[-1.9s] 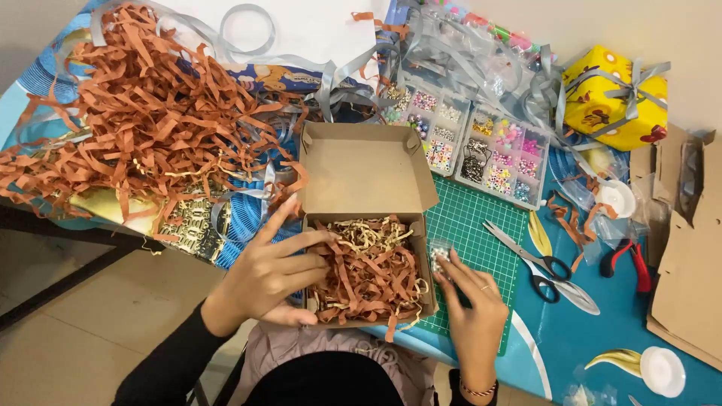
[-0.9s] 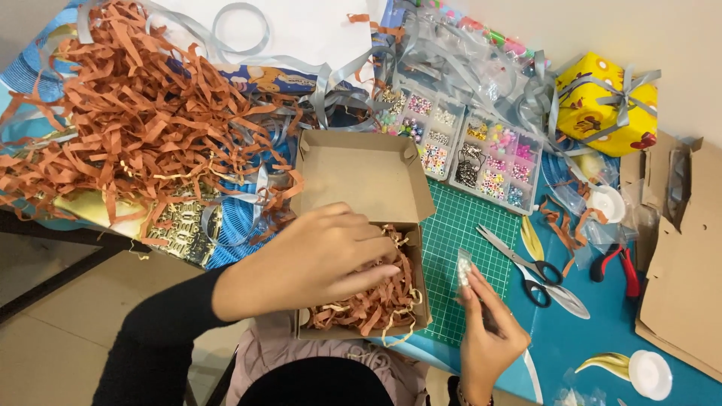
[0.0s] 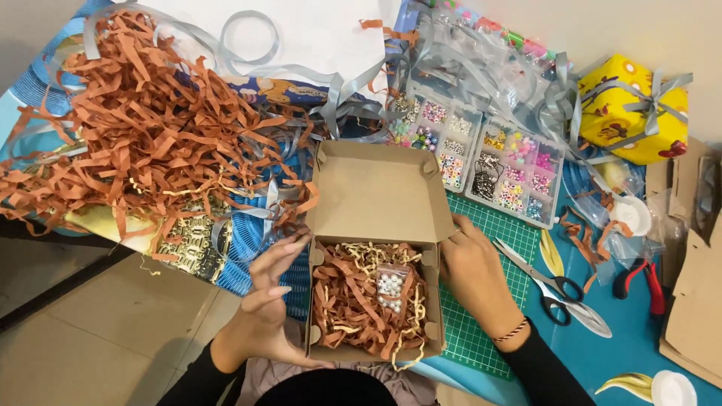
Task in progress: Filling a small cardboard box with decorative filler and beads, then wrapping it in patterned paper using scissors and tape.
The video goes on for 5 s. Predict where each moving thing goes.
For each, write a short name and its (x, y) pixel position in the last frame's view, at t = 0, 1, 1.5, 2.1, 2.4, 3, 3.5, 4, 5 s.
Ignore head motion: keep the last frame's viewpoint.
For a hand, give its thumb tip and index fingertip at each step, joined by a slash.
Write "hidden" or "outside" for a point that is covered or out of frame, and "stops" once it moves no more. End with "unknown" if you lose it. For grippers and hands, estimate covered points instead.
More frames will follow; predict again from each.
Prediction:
small cardboard box: (375, 282) (345, 268) (326, 266) (353, 266) (332, 254) (360, 265) (363, 267) (369, 268) (402, 280)
bag of pastel beads: hidden hidden hidden (328, 257) (351, 264) stops
bag of blue beads: hidden hidden hidden hidden hidden (468, 212) (379, 305) stops
left hand: (323, 369)/(286, 291) (332, 332)/(244, 292) (253, 319)/(221, 314) (301, 356)/(273, 294) (291, 352)/(259, 299) (310, 352)/(286, 287) (319, 350)/(301, 283) (332, 352)/(302, 287) (256, 201)/(261, 206)
right hand: (439, 247)/(438, 249) (446, 245)/(443, 243) (401, 252)/(394, 240) (378, 275)/(365, 261) (454, 170)/(446, 161) (460, 227)/(456, 225) (425, 346)/(402, 318) (367, 367)/(382, 323) (476, 224)/(456, 201)

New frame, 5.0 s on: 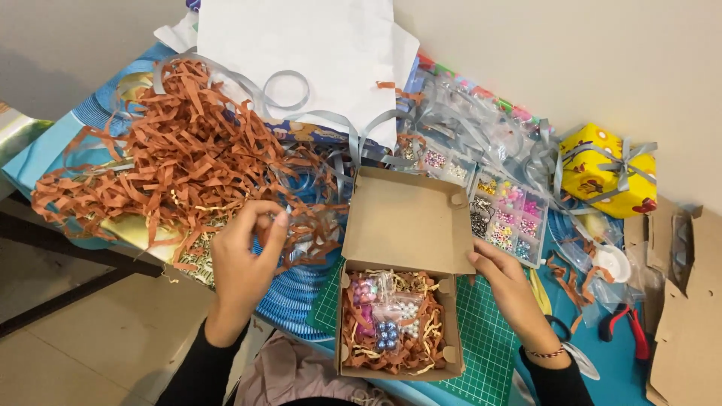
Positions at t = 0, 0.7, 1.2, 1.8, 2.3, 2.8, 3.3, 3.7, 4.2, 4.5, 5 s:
small cardboard box: (400, 302) (402, 313) (402, 314) (398, 320) (397, 322) (399, 322) (401, 329) (401, 327) (401, 318) (404, 316) (408, 322)
left hand: (281, 215)/(283, 221) (336, 270)/(341, 246) (337, 274)/(342, 253) (330, 286)/(347, 271) (324, 391)/(351, 307) (355, 372)/(363, 333) (353, 385)/(368, 338) (352, 372)/(362, 330) (358, 377)/(364, 329) (367, 374)/(371, 332) (368, 375)/(373, 336)
right hand: (469, 252)/(451, 233) (471, 293)/(472, 288) (466, 299)/(478, 282) (448, 309)/(458, 299) (458, 386)/(453, 330) (444, 367)/(452, 339) (455, 365)/(450, 342) (450, 377)/(450, 340) (453, 371)/(469, 355) (434, 386)/(455, 364) (472, 397)/(473, 375)

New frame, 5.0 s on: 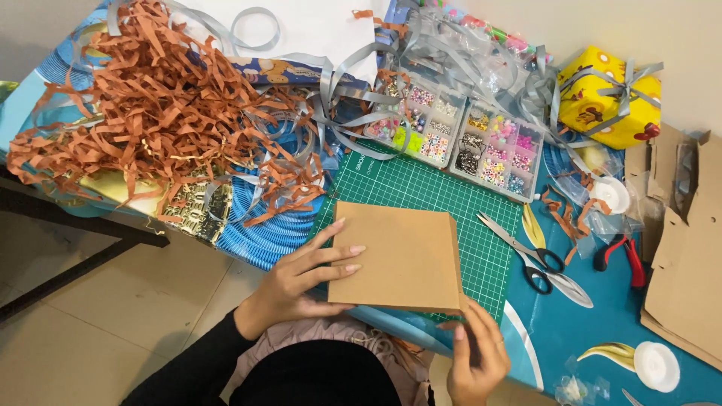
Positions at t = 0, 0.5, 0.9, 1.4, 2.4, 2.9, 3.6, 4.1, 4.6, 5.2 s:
small cardboard box: (395, 256) (394, 253) (390, 250) (407, 259) (445, 253) (434, 237) (385, 183) stops
stack of white-backed wrapping paper sheets: (276, 29) (276, 29) (276, 29) (276, 29) (276, 29) (276, 29) outside outside outside outside
left hand: (356, 307)/(357, 267) (354, 306)/(360, 263) (323, 273)/(321, 204) (345, 254)/(354, 204) (396, 238)/(403, 191) (386, 226)/(384, 185) (285, 146)/(281, 123) (294, 42)/(292, 29) (271, 82)/(293, 52) (288, 80)/(288, 78)
right hand: (462, 326)/(463, 305) (437, 311)/(447, 291) (486, 298)/(483, 247) (511, 294)/(473, 251) (546, 196)/(540, 189) (488, 65)/(485, 60) outside outside (326, 176)/(303, 169) (332, 39)/(356, 40)

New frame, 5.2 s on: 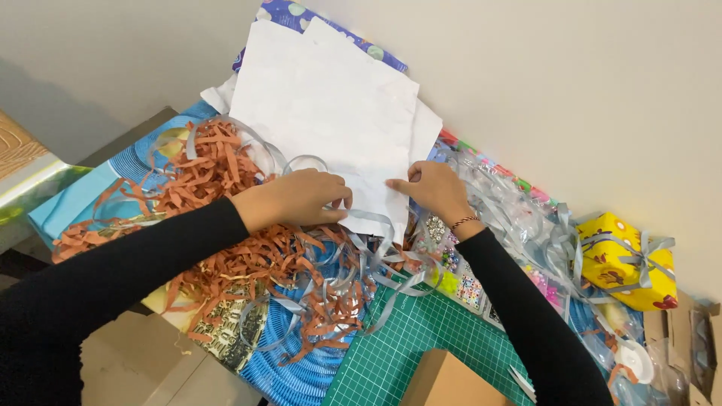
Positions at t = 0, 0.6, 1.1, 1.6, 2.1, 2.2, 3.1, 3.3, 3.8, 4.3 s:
green patterned wrapping paper: hidden (260, 93) (260, 93) (260, 93) (260, 93) (260, 93) (260, 93) (260, 93) (365, 132) (372, 129)
stack of white-backed wrapping paper sheets: (327, 122) (406, 75) (430, 62) (404, 72) (392, 77) (393, 73) (390, 52) (393, 52) (391, 37) (390, 34)
long silver ribbon: (367, 237) (323, 244) (333, 245) stops
left hand: (345, 215)/(343, 211) (308, 251)/(325, 237) (354, 188)/(365, 163) (356, 193)/(391, 171) (361, 185)/(391, 166) (365, 174)/(385, 164) (387, 103)/(382, 101) (387, 99)/(382, 97) (385, 76)/(384, 77) (386, 81)/(386, 83)
right hand: (388, 183)/(406, 183) (513, 53)/(501, 45) (528, 60)/(519, 53) (494, 88)/(497, 77) (481, 109)/(499, 88) (481, 110)/(502, 80) (453, 135)/(445, 150) (392, 152)/(396, 163) (380, 143)/(378, 145) (400, 134)/(397, 142)

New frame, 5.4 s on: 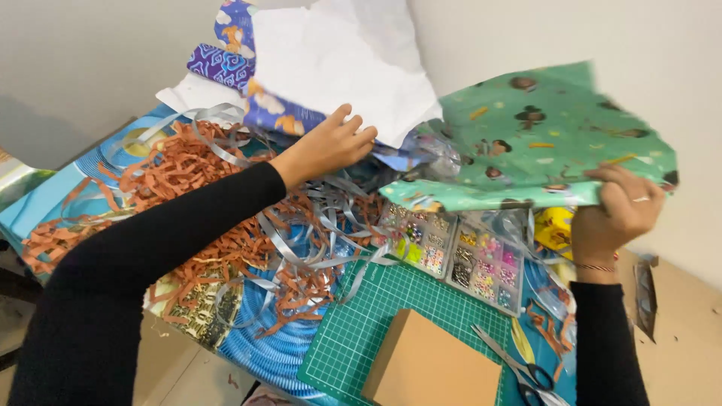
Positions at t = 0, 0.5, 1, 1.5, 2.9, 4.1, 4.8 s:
small cardboard box: (433, 363) (433, 363) (450, 380) (470, 400) (419, 346) (434, 356) (477, 338)
green patterned wrapping paper: (536, 141) (533, 235) (530, 354) (359, 326) (395, 336) (421, 351) (446, 353)
stack of white-backed wrapping paper sheets: (333, 73) (334, 139) (371, 185) stops
left hand: (361, 139)/(359, 141) (403, 256)/(424, 166) (360, 261)/(368, 252) (246, 355)/(253, 303) outside/(274, 347) (282, 401)/(297, 394) outside

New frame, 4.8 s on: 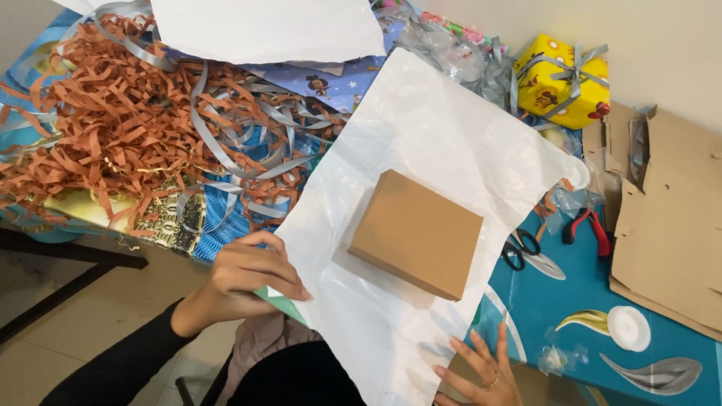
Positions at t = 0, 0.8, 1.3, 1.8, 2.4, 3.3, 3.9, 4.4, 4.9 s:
green patterned wrapping paper: (417, 226) (422, 218) (423, 216) (418, 215) (411, 220) (413, 218) (413, 240) (415, 236) (406, 234)
left hand: (303, 296)/(308, 297) (301, 245)/(297, 241) (344, 199)/(348, 207) (422, 217)/(425, 152) (421, 229)/(422, 205) (473, 117)/(459, 105) (432, 260)/(417, 284) (405, 288)/(434, 266) (408, 293)/(420, 265)
right hand: (436, 399)/(438, 367) outside/(430, 382) (534, 320)/(532, 315) (529, 266)/(520, 266) (509, 248)/(512, 257) (399, 286)/(422, 233) (422, 296)/(429, 294) (423, 296)/(432, 287) (421, 288)/(427, 258)

